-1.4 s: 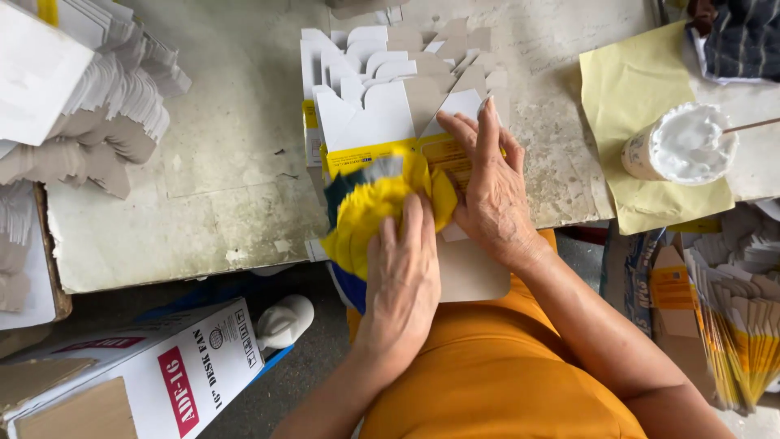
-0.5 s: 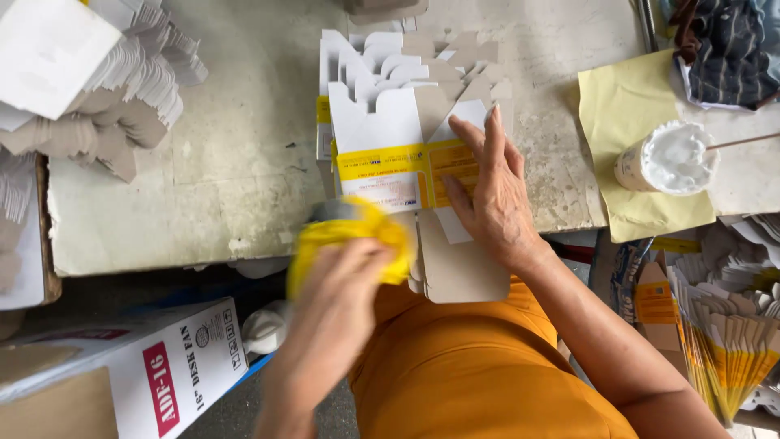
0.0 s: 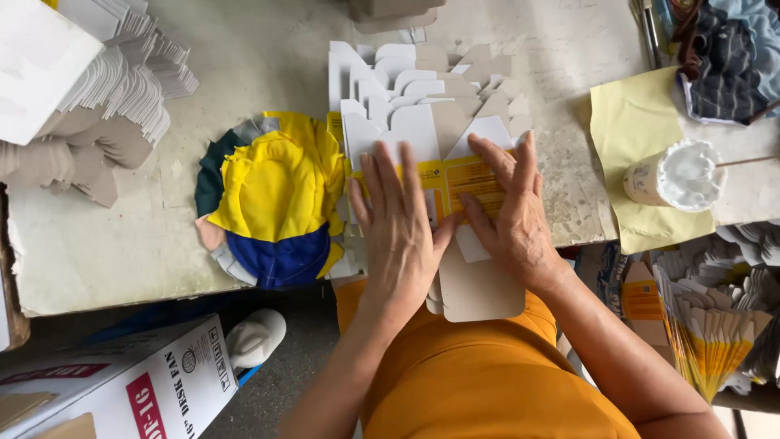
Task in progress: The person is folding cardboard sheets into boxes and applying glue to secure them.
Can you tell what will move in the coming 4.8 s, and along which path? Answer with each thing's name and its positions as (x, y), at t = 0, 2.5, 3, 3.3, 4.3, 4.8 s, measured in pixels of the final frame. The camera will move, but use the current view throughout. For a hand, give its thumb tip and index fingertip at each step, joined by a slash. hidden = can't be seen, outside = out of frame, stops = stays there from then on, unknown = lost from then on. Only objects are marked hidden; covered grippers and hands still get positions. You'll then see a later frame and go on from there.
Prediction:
cardboard box blank with yellow band: hidden hidden (434, 210) (427, 214) (459, 207) (457, 206)
left hand: (453, 213)/(422, 153) (453, 217)/(441, 161) (427, 258)/(423, 247) (379, 270)/(378, 264) (440, 234)/(416, 179) (440, 236)/(415, 181)

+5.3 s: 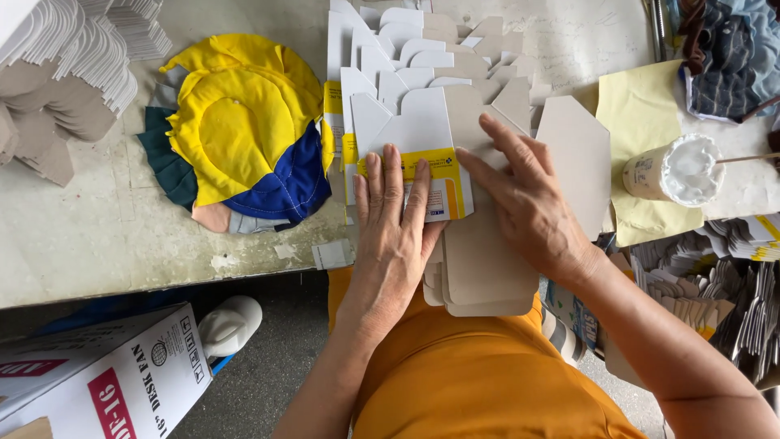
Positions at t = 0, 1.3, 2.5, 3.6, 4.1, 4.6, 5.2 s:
cardboard box blank with yellow band: (466, 193) (454, 192) (445, 187) hidden hidden hidden hidden
cardboard box blank with yellow band: hidden hidden outside (472, 195) (467, 196) (490, 209) (489, 210)
left hand: (446, 224)/(422, 162) (436, 225)/(418, 157) (429, 215)/(454, 169) (424, 220)/(410, 154) (436, 229)/(418, 159) (446, 244)/(455, 191) (461, 245)/(447, 183)
right hand: (498, 190)/(462, 161) (490, 206)/(557, 109) outside (486, 198)/(541, 126) (488, 198)/(518, 130) (738, 198)/(706, 171) (525, 204)/(519, 168)

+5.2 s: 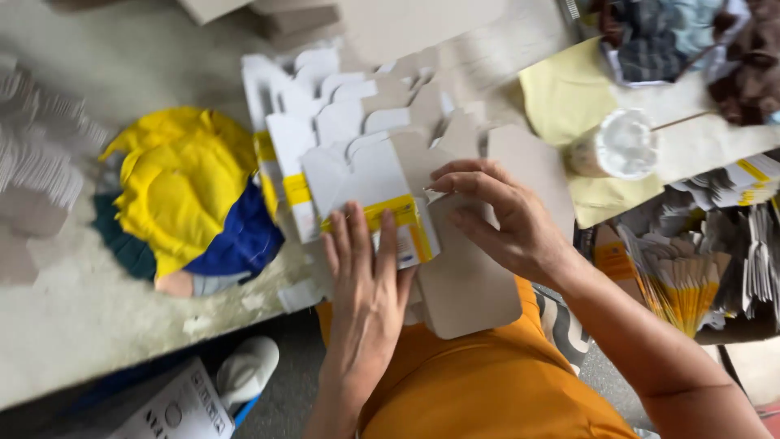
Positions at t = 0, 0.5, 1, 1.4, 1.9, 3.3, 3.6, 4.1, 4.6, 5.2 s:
yellow and blue round rag: (189, 198) (189, 198) (189, 198) (189, 198) (189, 198) (203, 186) (201, 185) (291, 191) (347, 311) (159, 246)
cardboard box blank with yellow band: (433, 226) (435, 221) (434, 222) (437, 215) (424, 208) (400, 203) stops
left hand: (415, 263)/(384, 210) (419, 268)/(378, 209) (418, 268)/(377, 211) (414, 265)/(378, 210) (396, 246)/(366, 203) (244, 206)/(210, 149) (248, 222)/(220, 155) (330, 226)/(314, 147) (371, 334)/(385, 295) (420, 222)/(411, 175)
right hand: (462, 215)/(444, 183) (445, 221)/(427, 214) (435, 203)/(417, 193) (473, 262)/(454, 261) (550, 214)/(635, 89) (421, 203)/(421, 142) (421, 200)/(420, 141) (427, 199)/(431, 135) (436, 192)/(426, 134) (438, 191)/(434, 135)

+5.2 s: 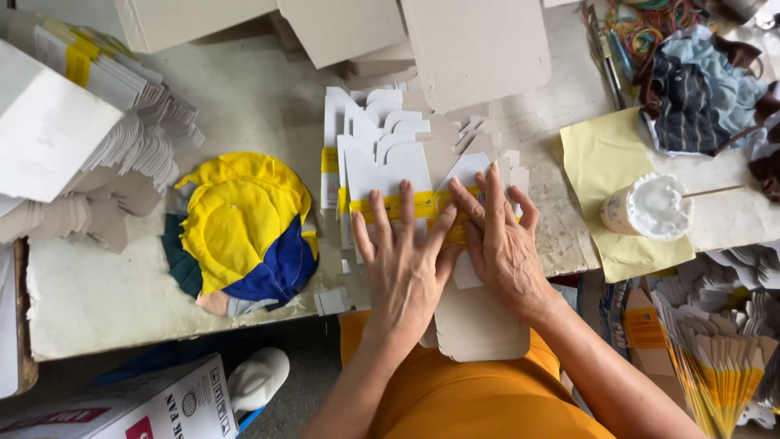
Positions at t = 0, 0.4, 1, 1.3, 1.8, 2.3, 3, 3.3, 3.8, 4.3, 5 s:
yellow and blue round rag: (241, 232) (241, 232) (241, 232) (241, 232) (241, 232) (241, 232) (241, 232) (201, 222) (209, 230) (211, 230) (251, 246)
cardboard box blank with yellow band: (414, 37) (414, 37) outside (378, 65) (403, 192) (398, 195) (406, 195) (406, 195) (406, 195) (406, 195) (421, 222)
left hand: (452, 247)/(450, 204) (457, 250)/(448, 205) (456, 254)/(448, 210) (456, 258)/(444, 216) (461, 270)/(433, 239) (464, 273)/(431, 248) (465, 282)/(441, 238) (457, 271)/(438, 248) (458, 272)/(433, 246) (459, 282)/(436, 252) (422, 275)/(416, 255)
right hand: (471, 222)/(474, 172) (470, 96)/outside (471, 2)/outside (520, 159)/(554, 75) (474, 292)/(483, 247) (470, 295)/(464, 279) (289, 264)/(214, 205) (224, 284)/(155, 299) (180, 282)/(163, 233) (175, 283)/(136, 224) (457, 219)/(470, 175)

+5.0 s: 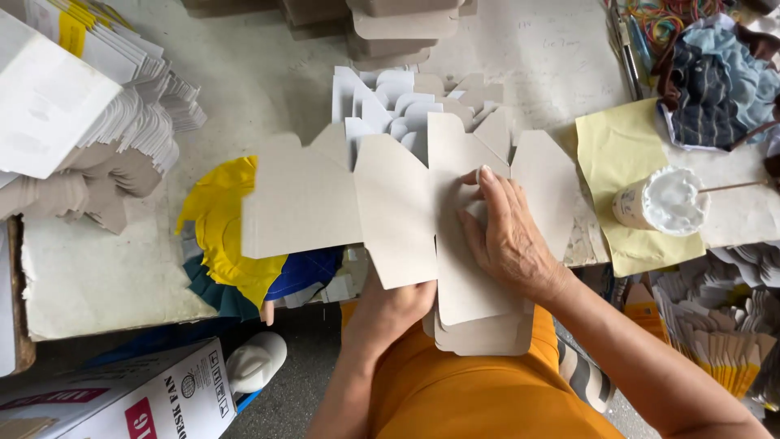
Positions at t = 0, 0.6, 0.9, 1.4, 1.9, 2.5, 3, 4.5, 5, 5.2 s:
yellow and blue round rag: (250, 244) (250, 244) (250, 244) (250, 244) (250, 244) (250, 244) (250, 244) (250, 244) (250, 244) (242, 221)
cardboard box blank with yellow band: (429, 213) (442, 212) (446, 221) (451, 223) (450, 223) (447, 219) (449, 219) (437, 218) (428, 203) (428, 207)
left hand: (428, 267)/(422, 247) (401, 235)/(386, 187) (407, 247)/(399, 201) (429, 249)/(408, 201) (430, 251)/(407, 204) (426, 248)/(403, 201) (431, 255)/(409, 210) (428, 257)/(400, 209) (335, 225)/(305, 185) (276, 228)/(266, 191)
right hand: (465, 212)/(483, 167) (495, 189)/(559, 118) (464, 226)/(507, 151) (485, 200)/(468, 181) (484, 217)/(450, 205) (509, 251)/(486, 241) (603, 223)/(706, 128) (463, 231)/(464, 186) (457, 215)/(477, 154) (457, 216)/(469, 149)

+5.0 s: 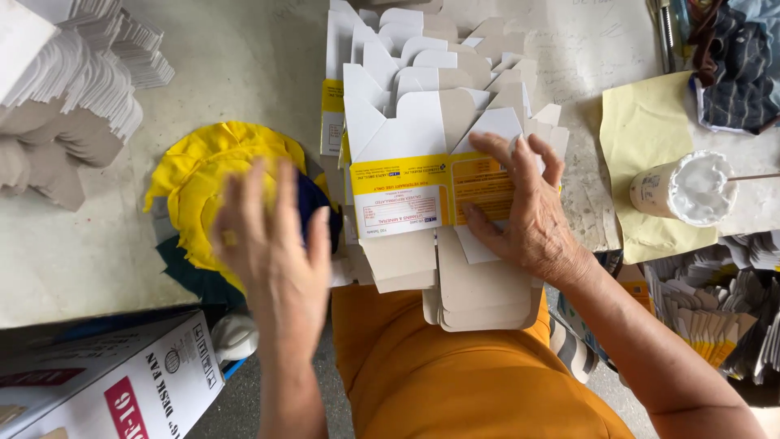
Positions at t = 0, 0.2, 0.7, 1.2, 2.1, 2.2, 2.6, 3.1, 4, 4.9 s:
yellow and blue round rag: (232, 207) (223, 208) (407, 184) (125, 165) (108, 176) stops
cardboard box blank with yellow band: (448, 198) (448, 201) (482, 212) (482, 212) (422, 227) (406, 237) (349, 264) (464, 189) (580, 218) (513, 250)
stack of folded flat cartons: (439, 149) (439, 149) (439, 149) (439, 149) (441, 231) (431, 238) (399, 250) (473, 180) (566, 131) (496, 113)
left hand: (333, 212)/(299, 166) (263, 212)/(250, 169) (447, 222)/(455, 174) (252, 191)/(225, 115) (349, 246)/(339, 217) (350, 279)/(314, 238) (347, 320)/(282, 274) (415, 270)/(325, 193) (468, 292)/(391, 161) (407, 295)/(241, 127)
right hand: (470, 204)/(508, 139) (469, 205)/(497, 133) (481, 197)/(529, 134) (491, 191)/(612, 125) (470, 170)/(564, 54) (456, 173)/(536, 52) (409, 175)/(449, 55) (514, 115)/(598, 16) (616, 149)/(725, 56) (517, 185)/(514, 158)

